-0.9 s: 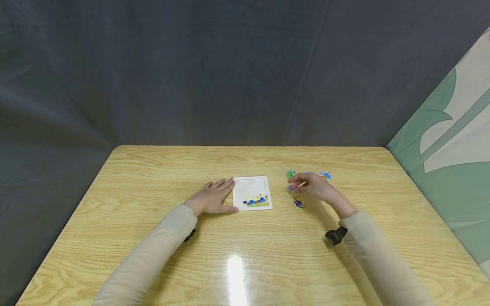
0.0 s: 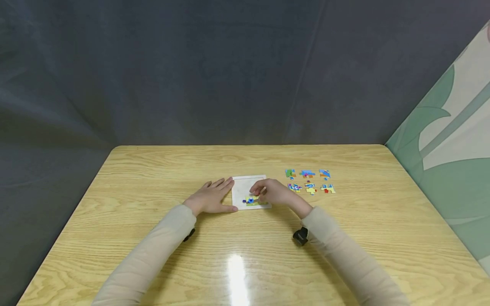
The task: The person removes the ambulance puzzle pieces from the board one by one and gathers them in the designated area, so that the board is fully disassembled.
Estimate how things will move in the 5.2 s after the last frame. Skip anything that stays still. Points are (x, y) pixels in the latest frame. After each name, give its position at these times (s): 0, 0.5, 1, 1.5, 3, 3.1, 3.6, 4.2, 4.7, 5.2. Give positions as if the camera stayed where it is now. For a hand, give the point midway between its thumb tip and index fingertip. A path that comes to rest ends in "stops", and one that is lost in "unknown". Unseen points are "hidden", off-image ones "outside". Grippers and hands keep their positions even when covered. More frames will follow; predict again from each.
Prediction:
yellow puzzle piece with blue wheel and purple tab: (250, 201) (250, 201) (251, 201) (250, 200) (255, 193) (258, 191) (277, 189) (298, 192) (308, 195) (314, 201)
right hand: (260, 197) (260, 199) (259, 200) (258, 200) (266, 190) (269, 189) (287, 185) (306, 187) (317, 191) (321, 195)

